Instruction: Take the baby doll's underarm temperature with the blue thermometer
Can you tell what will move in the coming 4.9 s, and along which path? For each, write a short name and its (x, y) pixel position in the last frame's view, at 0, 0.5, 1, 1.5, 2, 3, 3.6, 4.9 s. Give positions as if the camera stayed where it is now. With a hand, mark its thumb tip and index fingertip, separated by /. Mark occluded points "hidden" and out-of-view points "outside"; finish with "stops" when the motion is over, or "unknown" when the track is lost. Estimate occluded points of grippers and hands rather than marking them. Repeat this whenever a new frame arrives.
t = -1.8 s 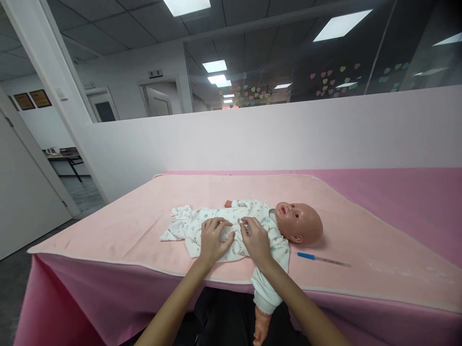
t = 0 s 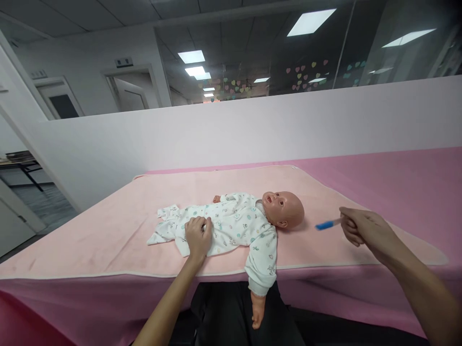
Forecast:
blue-capped thermometer: (337, 222) (310, 219) (304, 215) (283, 233) (284, 232) (303, 218) (294, 200) (286, 181)
right hand: (336, 211)/(354, 229) (312, 209)/(333, 231) (310, 202)/(327, 224) (293, 210)/(309, 229) (288, 212)/(306, 231) (286, 209)/(305, 232) (279, 190)/(296, 209) (269, 181)/(281, 203)

